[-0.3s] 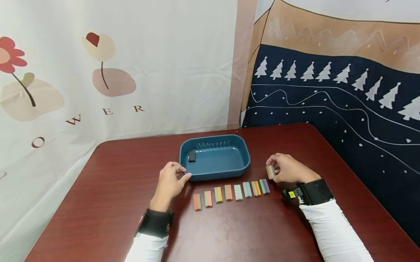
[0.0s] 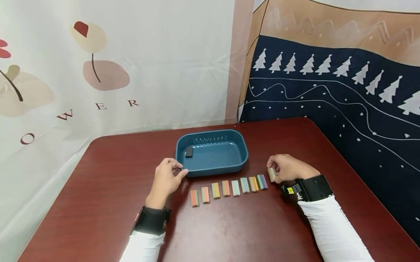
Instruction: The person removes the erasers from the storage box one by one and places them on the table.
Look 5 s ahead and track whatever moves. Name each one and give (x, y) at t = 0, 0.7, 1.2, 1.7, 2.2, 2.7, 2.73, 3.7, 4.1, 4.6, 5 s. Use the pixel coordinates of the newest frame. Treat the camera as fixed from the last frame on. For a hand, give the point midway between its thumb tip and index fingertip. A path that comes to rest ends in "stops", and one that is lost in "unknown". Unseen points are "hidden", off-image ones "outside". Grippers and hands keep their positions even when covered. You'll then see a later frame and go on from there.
black eraser: (189, 151) (189, 151) (189, 151) (189, 151) (189, 151) (189, 151) (189, 151) (187, 152) (188, 153) (192, 146) (202, 143)
right hand: (274, 175) (271, 179) (271, 178) (240, 150) (202, 143) (191, 150) (191, 151) (189, 155) (189, 155) (191, 148) (203, 144)

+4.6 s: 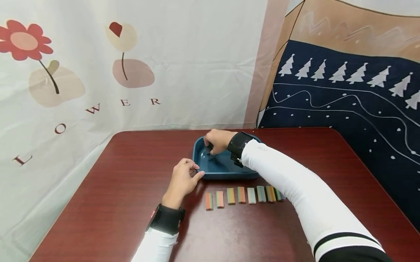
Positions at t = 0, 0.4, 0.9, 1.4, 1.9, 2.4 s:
black eraser: (210, 148) (221, 147) (249, 155) (284, 169) (302, 179) (304, 186)
right hand: (209, 150) (222, 147) (250, 155) (285, 170) (304, 179) (306, 187)

